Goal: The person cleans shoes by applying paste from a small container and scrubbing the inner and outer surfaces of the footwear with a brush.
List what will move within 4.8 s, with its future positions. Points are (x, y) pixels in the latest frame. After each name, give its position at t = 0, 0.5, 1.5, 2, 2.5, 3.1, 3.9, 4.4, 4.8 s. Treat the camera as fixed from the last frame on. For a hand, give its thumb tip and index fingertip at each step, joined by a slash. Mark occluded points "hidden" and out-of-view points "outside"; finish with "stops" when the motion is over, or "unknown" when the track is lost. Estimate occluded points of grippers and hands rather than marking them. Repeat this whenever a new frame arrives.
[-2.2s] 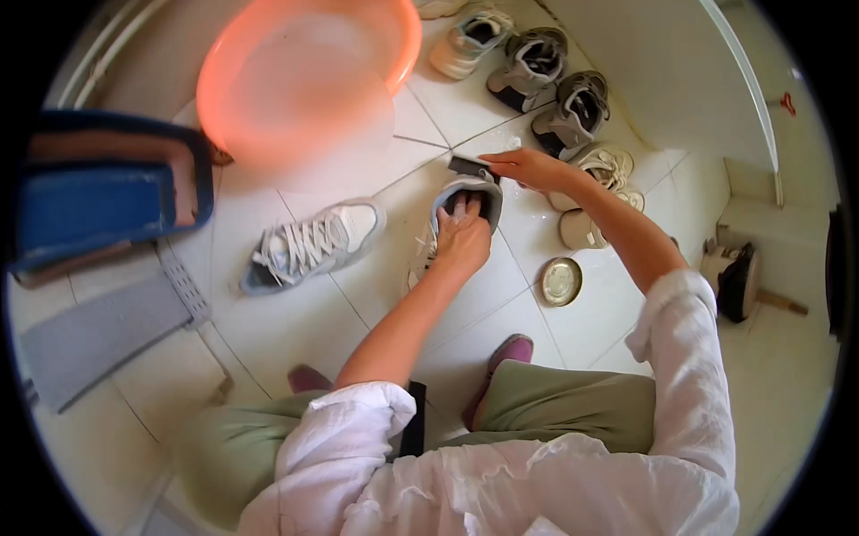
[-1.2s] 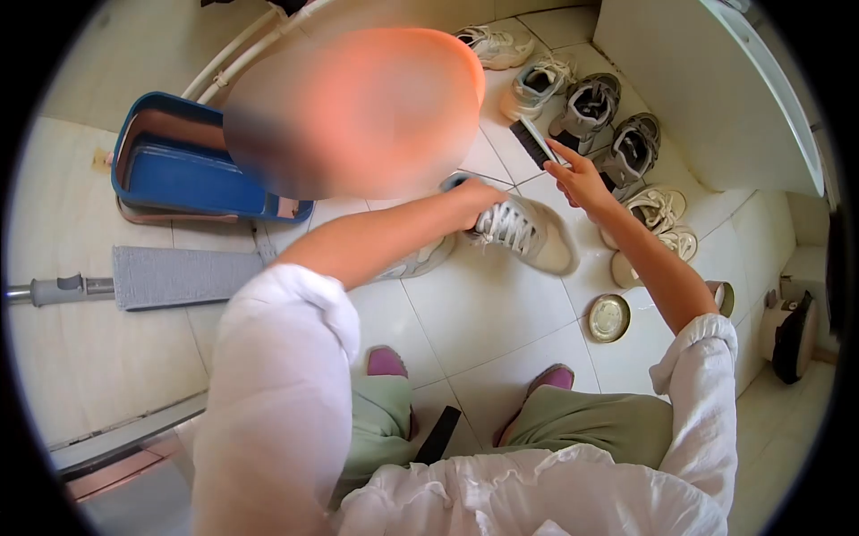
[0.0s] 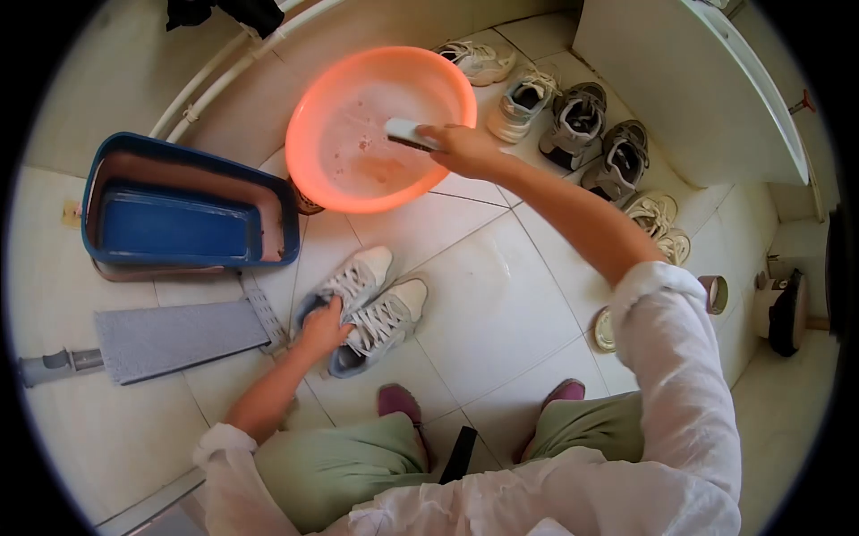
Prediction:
grey shoe brush with black bristles: (415, 135) (403, 134) (519, 126) (465, 150) (511, 161) (639, 253) (430, 162) (413, 159) (415, 156)
cream lace-up sneaker: (670, 248) (670, 248) (670, 248) (670, 248) (670, 248) (670, 248) (635, 297) (518, 273) (506, 227)
round metal lid: (603, 330) (603, 330) (611, 328) (615, 327) (610, 330) (709, 358) (707, 369) stops
left hand: (357, 329)/(341, 297) (356, 269)/(349, 257) (499, 155)/(527, 123) (444, 143)/(468, 123) (493, 161)/(515, 144) (628, 231)/(652, 228) (425, 157)/(432, 138) (398, 155)/(416, 139) (403, 156)/(416, 138)
right hand: (432, 151)/(417, 130) (396, 167)/(392, 155) (539, 162)/(532, 147) (609, 349)/(617, 347) (603, 355)/(605, 353) (703, 355)/(706, 355) (644, 334)/(650, 333) (537, 321)/(534, 317) (531, 284)/(523, 280)

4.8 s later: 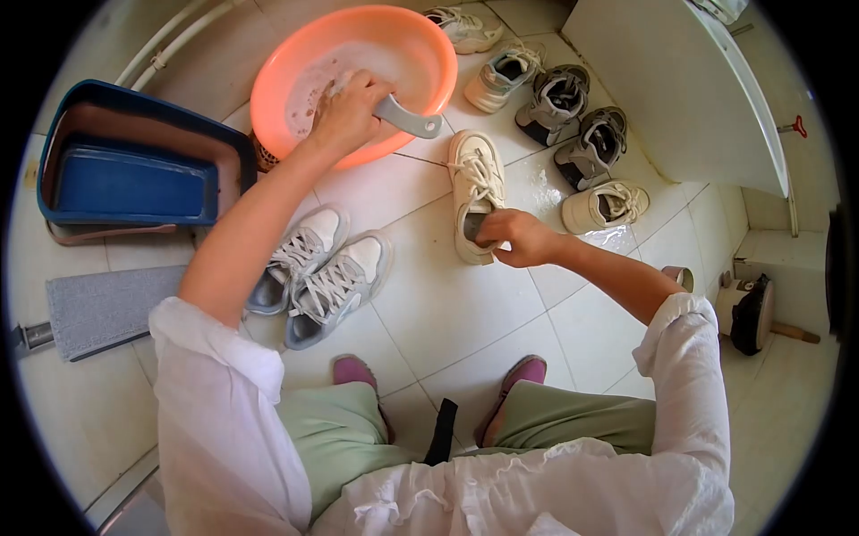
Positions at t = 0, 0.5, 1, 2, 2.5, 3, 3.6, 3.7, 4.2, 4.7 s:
grey shoe brush with black bristles: (389, 110) (443, 99) (428, 125) (303, 67) (336, 85) (301, 97) (355, 123) (367, 129) (434, 168) (494, 177)
cream lace-up sneaker: (475, 194) (475, 196) (494, 175) (359, 58) (353, 107) (342, 94) (340, 74) (375, 91) (512, 225) (514, 226)
left hand: (376, 109)/(393, 92) (431, 119)/(433, 104) (457, 136)/(442, 138) (335, 48)/(337, 56) (356, 104)/(330, 94) (330, 78)/(322, 84) (299, 66)/(345, 55) (342, 79)/(383, 76) (466, 182)/(453, 176) (520, 194)/(506, 181)
right hand: (500, 254)/(491, 249) (491, 193)/(471, 175) (532, 158)/(521, 135) (412, 74)/(411, 25) (457, 122)/(451, 114) (480, 138)/(471, 134) (376, 48)/(378, 86) (412, 90)/(415, 108) (542, 247)/(533, 240) (670, 287)/(685, 285)

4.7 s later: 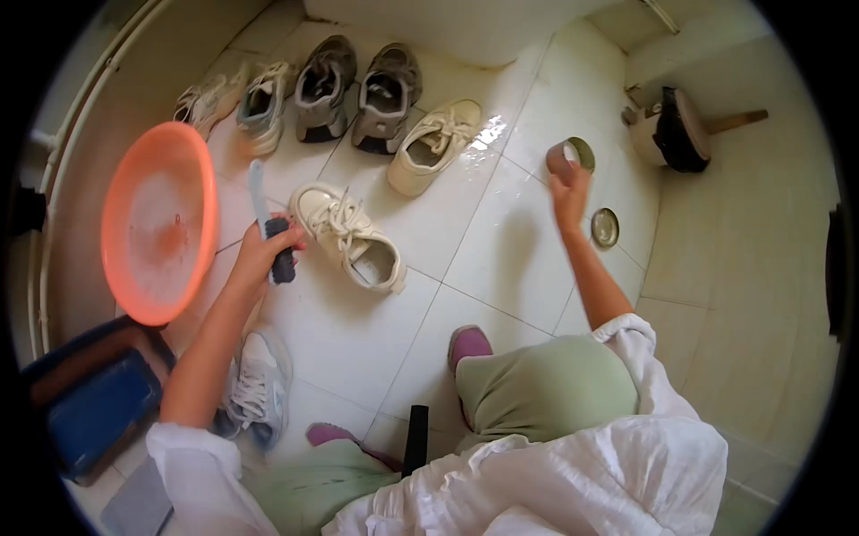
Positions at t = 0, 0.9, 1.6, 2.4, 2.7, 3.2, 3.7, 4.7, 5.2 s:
grey shoe brush with black bristles: (272, 232) (255, 269) (244, 286) (275, 261) (279, 250) (270, 252) (272, 251) (343, 282) (361, 300)
round pink tin of cleaning paste: (570, 158) (408, 252) (403, 257) (391, 245) (365, 232) (337, 203) (374, 231) (548, 173) (538, 177)
left hand: (301, 229)/(290, 222) (283, 279)/(269, 263) (268, 291)/(257, 276) (296, 266)/(296, 250) (298, 253)/(299, 237) (288, 252)/(288, 233) (292, 252)/(291, 234) (360, 305)/(361, 270) (369, 311)/(368, 291)
right hand: (555, 174)/(570, 161) (425, 294)/(427, 287) (414, 294)/(415, 289) (405, 283)/(408, 278) (382, 267)/(383, 260) (354, 240)/(358, 230) (394, 271)/(397, 265) (551, 187)/(557, 180) (394, 282)/(379, 273)

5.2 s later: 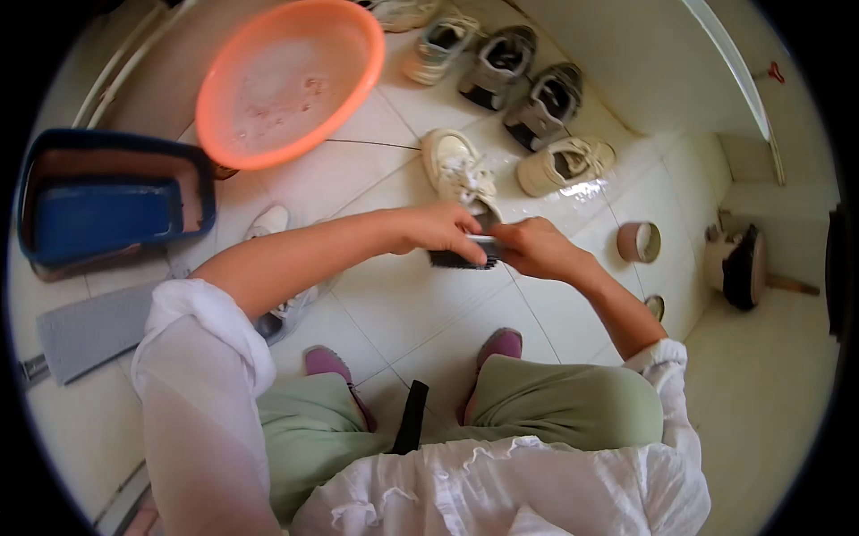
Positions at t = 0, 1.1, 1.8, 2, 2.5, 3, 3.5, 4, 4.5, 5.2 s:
grey shoe brush with black bristles: (470, 251) (303, 64) (459, 181) (452, 173) (461, 146) (430, 189) (444, 155) (445, 190) (467, 217) (450, 164)
cream lace-up sneaker: (459, 178) (459, 178) (447, 182) (452, 175) (445, 176) (445, 169) (447, 179) (450, 165) (443, 171) (441, 181)
left hand: (483, 262)/(480, 246) (430, 198)/(440, 204) (425, 186)/(435, 177) (441, 167)/(447, 154) (427, 171)/(441, 154) (403, 182)/(434, 163) (404, 185)/(435, 163) (406, 178)/(429, 162) (407, 179)/(434, 167) (417, 168)/(438, 156)
right hand: (505, 252)/(496, 237) (324, 64)/(321, 61) (486, 210)/(475, 188) (481, 195)/(472, 180) (486, 167)/(471, 146) (461, 213)/(439, 194) (469, 172)/(454, 154) (475, 222)/(458, 200) (481, 242)/(473, 216) (464, 193)/(458, 170)

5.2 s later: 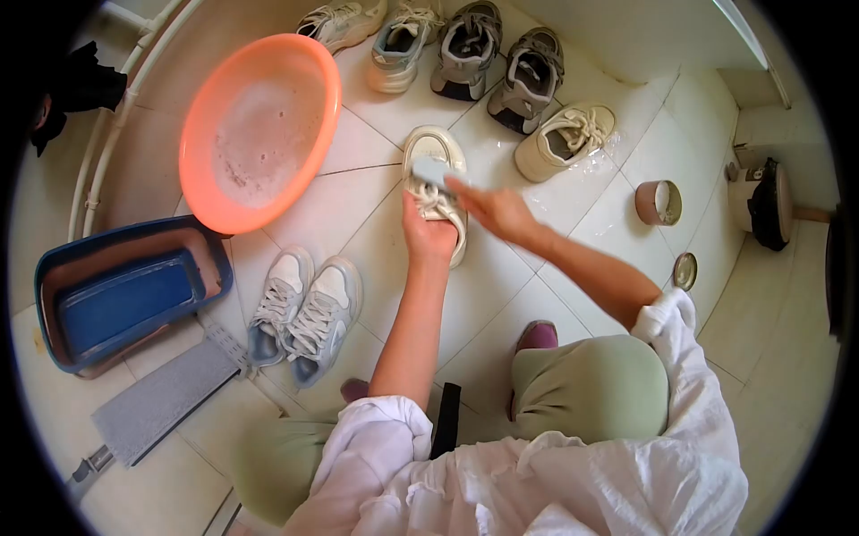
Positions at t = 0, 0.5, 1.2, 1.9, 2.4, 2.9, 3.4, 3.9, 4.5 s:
grey shoe brush with black bristles: (439, 177) (415, 161) (445, 168) (452, 214) (447, 170) (452, 170) (423, 156) (378, 148) (389, 178)
cream lace-up sneaker: (435, 194) (435, 194) (437, 198) (424, 192) (426, 195) (423, 197) (419, 197) (412, 204) (413, 212)
left hand: (406, 190)/(425, 170) (424, 198)/(434, 182) (420, 204)/(432, 185) (406, 196)/(422, 181) (422, 200)/(431, 188) (423, 199)/(429, 190) (424, 199)/(428, 192) (427, 201)/(429, 191) (421, 206)/(431, 200)
right hand: (461, 203)/(449, 181) (449, 184)/(425, 162) (474, 198)/(461, 173) (469, 235)/(462, 205) (464, 193)/(461, 170) (468, 192)/(465, 177) (452, 186)/(434, 159) (411, 152)/(382, 141) (416, 181)/(401, 171)

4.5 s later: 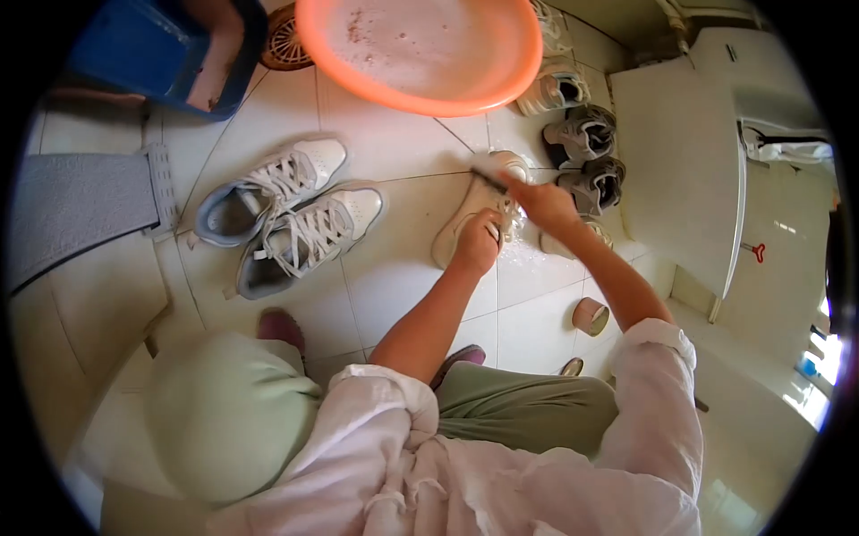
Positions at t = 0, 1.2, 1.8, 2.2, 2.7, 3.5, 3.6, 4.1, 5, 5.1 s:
grey shoe brush with black bristles: (494, 173) (512, 213) (528, 196) (551, 178) (609, 208) (553, 238) (547, 239) hidden hidden hidden
cream lace-up sneaker: (481, 209) (529, 204) (538, 215) (525, 245) (519, 234) (496, 214) (506, 223) (524, 225) (535, 227) (534, 222)
left hand: (493, 211)/(502, 214) (487, 200)/(508, 193) (518, 210)/(526, 219) (484, 185)/(466, 188) (506, 206)/(539, 224) (489, 193)/(512, 196) (506, 205)/(522, 208) (528, 213)/(533, 213) (538, 216)/(540, 214) (541, 209)/(544, 209)
right hand: (516, 197)/(505, 177) (520, 240)/(517, 213) (518, 253)/(535, 203) (555, 227)/(557, 181) (608, 246)/(613, 217) (560, 269)/(549, 267) (544, 257)/(534, 257) (534, 250)/(514, 211) (548, 236)/(532, 202) (541, 211)/(526, 185)

